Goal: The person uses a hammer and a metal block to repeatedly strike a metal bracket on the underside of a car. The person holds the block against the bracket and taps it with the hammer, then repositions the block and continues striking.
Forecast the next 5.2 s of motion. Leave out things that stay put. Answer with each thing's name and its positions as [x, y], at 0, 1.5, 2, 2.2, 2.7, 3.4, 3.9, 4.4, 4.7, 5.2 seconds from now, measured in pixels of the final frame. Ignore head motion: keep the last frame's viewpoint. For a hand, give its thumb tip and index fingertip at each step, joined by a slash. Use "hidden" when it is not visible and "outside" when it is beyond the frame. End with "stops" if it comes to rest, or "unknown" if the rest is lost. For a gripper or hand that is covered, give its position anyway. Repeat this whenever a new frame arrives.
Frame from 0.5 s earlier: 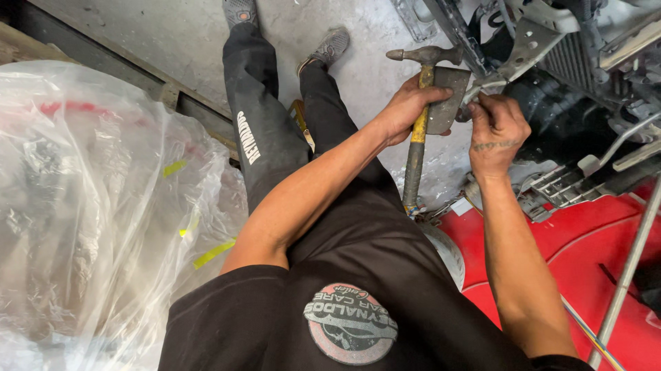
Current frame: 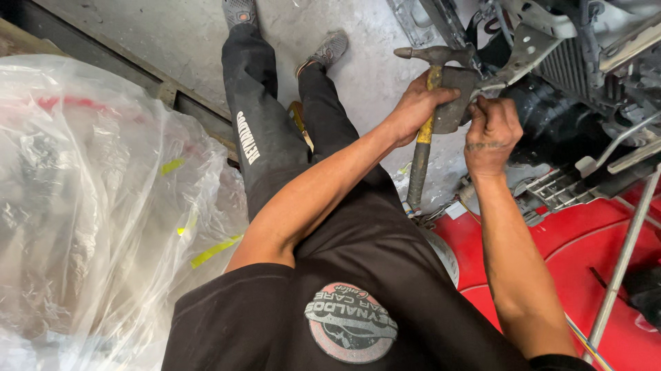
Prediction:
yellow-handled hammer: [428, 115] [361, 108] [383, 72] [394, 94] [382, 177] [399, 158] [373, 181] [382, 167] [383, 169] [387, 163]
dark metal block: [453, 99] [382, 89] [336, 73] [272, 64] [174, 102] [245, 150] [229, 137] [245, 139] [233, 149] [229, 161]
left hand: [455, 92]/[457, 77] [381, 84]/[384, 74] [362, 35]/[357, 42] [302, 49]/[296, 41] [206, 81]/[194, 75] [273, 132]/[263, 122] [252, 130]/[243, 126] [268, 122]/[263, 116] [252, 131]/[247, 125] [245, 142]/[241, 139]
right hand: [476, 106]/[479, 101] [370, 141]/[361, 132] [365, 117]/[358, 118] [378, 134]/[376, 128] [372, 180]/[369, 186] [388, 167]/[386, 170] [366, 190]/[362, 190] [372, 176]/[368, 180] [373, 179]/[370, 182] [377, 173]/[376, 178]

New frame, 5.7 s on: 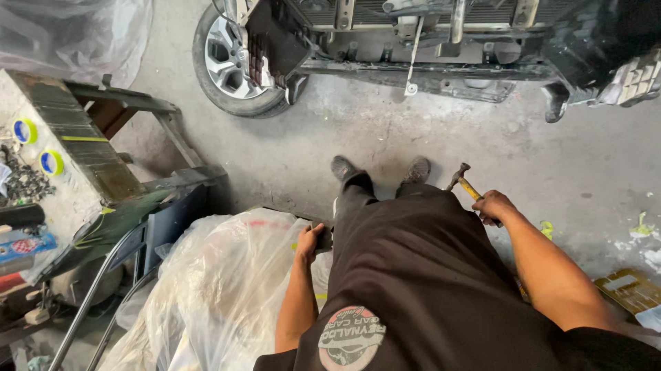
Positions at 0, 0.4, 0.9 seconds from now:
yellow-handled hammer: [472, 192] [459, 197] [394, 171]
dark metal block: [322, 236] [299, 225] [272, 204]
left hand: [323, 221]/[324, 222] [302, 209]/[303, 209] [276, 193]/[274, 192]
right hand: [469, 205]/[476, 211] [453, 208]/[461, 213] [393, 187]/[403, 185]

